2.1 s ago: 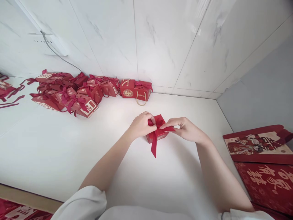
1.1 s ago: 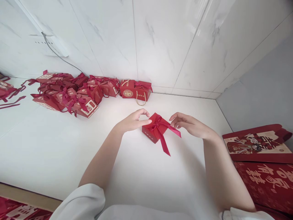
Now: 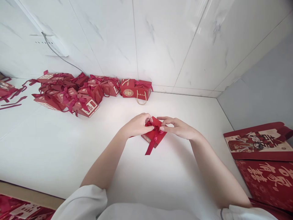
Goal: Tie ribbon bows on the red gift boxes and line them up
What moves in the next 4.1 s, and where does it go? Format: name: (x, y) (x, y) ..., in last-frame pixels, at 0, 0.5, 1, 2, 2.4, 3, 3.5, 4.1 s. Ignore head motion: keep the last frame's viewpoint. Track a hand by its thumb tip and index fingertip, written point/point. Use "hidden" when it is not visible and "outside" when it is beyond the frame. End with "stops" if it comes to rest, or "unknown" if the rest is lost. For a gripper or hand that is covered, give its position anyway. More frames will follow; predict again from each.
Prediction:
left hand: (154, 127)/(152, 125) (152, 131)/(149, 126) (155, 133)/(151, 132) (153, 125)/(151, 130) (155, 126)/(149, 132) (154, 122)/(151, 128) (155, 128)/(149, 130) (156, 118)/(150, 127)
right hand: (161, 128)/(160, 131) (161, 127)/(159, 135) (161, 134)/(161, 137) (162, 127)/(163, 133) (163, 127)/(162, 134) (165, 123)/(163, 127) (146, 139)/(146, 136) (146, 141)/(144, 138)

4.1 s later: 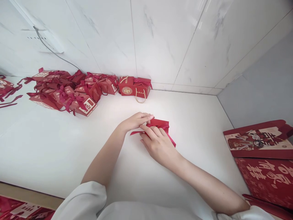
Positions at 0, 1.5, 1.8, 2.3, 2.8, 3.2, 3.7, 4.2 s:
red gift box with ribbon bow: (157, 128) (155, 135) (155, 136) (155, 135) (157, 134) stops
left hand: (155, 116)/(148, 126) (158, 130)/(156, 126) (159, 132)/(156, 129) (159, 130)/(157, 130) (157, 132)/(153, 132) (153, 130)/(151, 128) (155, 129)/(151, 128) (162, 128)/(159, 128)
right hand: (145, 140)/(143, 137) (163, 121)/(162, 127) (160, 125)/(159, 130) (160, 124)/(158, 131) (160, 122)/(166, 129) (161, 121)/(163, 129) (163, 120)/(161, 127) (162, 119)/(162, 127)

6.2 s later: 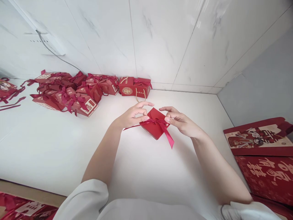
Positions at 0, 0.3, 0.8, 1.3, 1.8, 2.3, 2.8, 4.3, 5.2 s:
red gift box with ribbon bow: (155, 123) (153, 128) (153, 129) (153, 130) (151, 129) (154, 125) (150, 130) (152, 131) (152, 131)
left hand: (150, 118)/(145, 123) (151, 117)/(150, 122) (155, 126)/(154, 125) (152, 127)/(153, 126) (148, 123)/(146, 124) (144, 122)/(146, 126) (150, 120)/(145, 126) (155, 126)/(151, 126) (151, 126)/(149, 129)
right hand: (166, 118)/(167, 127) (165, 118)/(162, 119) (164, 136)/(170, 142) (167, 140)/(171, 144) (160, 123)/(159, 122) (138, 130)/(137, 131) (164, 142)/(160, 144) (157, 143)/(161, 150) (161, 123)/(159, 128)

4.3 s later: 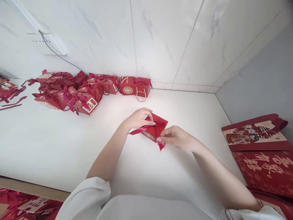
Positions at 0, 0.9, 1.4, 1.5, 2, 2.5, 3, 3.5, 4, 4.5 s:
red gift box with ribbon bow: (153, 128) (153, 128) (153, 128) (153, 128) (154, 127) (155, 120) (158, 120) (158, 123) (158, 126) (157, 127)
left hand: (156, 124)/(152, 123) (152, 123)/(150, 126) (152, 120)/(148, 125) (152, 120)/(148, 125) (152, 120)/(146, 126) (151, 115)/(146, 121) (151, 113)/(145, 118) (153, 112)/(151, 118) (151, 119)/(144, 123) (158, 141)/(148, 145)
right hand: (158, 139)/(161, 146) (162, 120)/(160, 125) (164, 128)/(161, 131) (164, 126)/(163, 130) (164, 122)/(163, 129) (168, 117)/(168, 125) (173, 116)/(173, 124) (174, 116)/(171, 122) (182, 117)/(180, 128) (163, 139)/(164, 147)

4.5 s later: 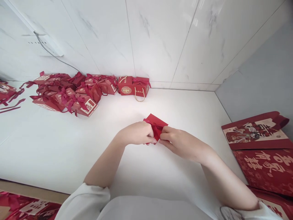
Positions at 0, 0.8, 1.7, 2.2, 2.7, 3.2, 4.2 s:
left hand: (156, 142)/(147, 146) (156, 144)/(145, 150) (153, 123)/(155, 126) (153, 123)/(154, 126) (152, 124)/(153, 126) (155, 126)/(154, 126) (155, 124)/(153, 124)
right hand: (162, 140)/(162, 148) (161, 128)/(161, 130) (165, 126)/(160, 128) (158, 132)/(154, 134) (154, 139)/(153, 144) (153, 153)/(153, 153) (162, 157)/(157, 161)

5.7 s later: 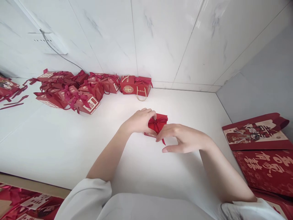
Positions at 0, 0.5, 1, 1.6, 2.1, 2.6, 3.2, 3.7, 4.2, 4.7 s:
red gift box with ribbon bow: (156, 125) (156, 126) (156, 126) (158, 125) (158, 123) (158, 123) (156, 123) (155, 118) (150, 107) (156, 121)
left hand: (157, 134)/(155, 122) (155, 122)/(156, 121) (154, 120)/(155, 121) (154, 121)/(155, 123) (154, 120)/(155, 121) (158, 117)/(154, 120) (151, 118)/(149, 115) (149, 107)/(149, 110) (150, 106)/(147, 100) (151, 109)/(152, 107)
right hand: (165, 152)/(159, 144) (168, 122)/(164, 122) (163, 122)/(162, 123) (164, 125)/(162, 128) (162, 137)/(162, 145) (162, 139)/(163, 147) (168, 129)/(167, 107) (162, 128)/(163, 103) (155, 117)/(157, 98) (163, 116)/(158, 114)

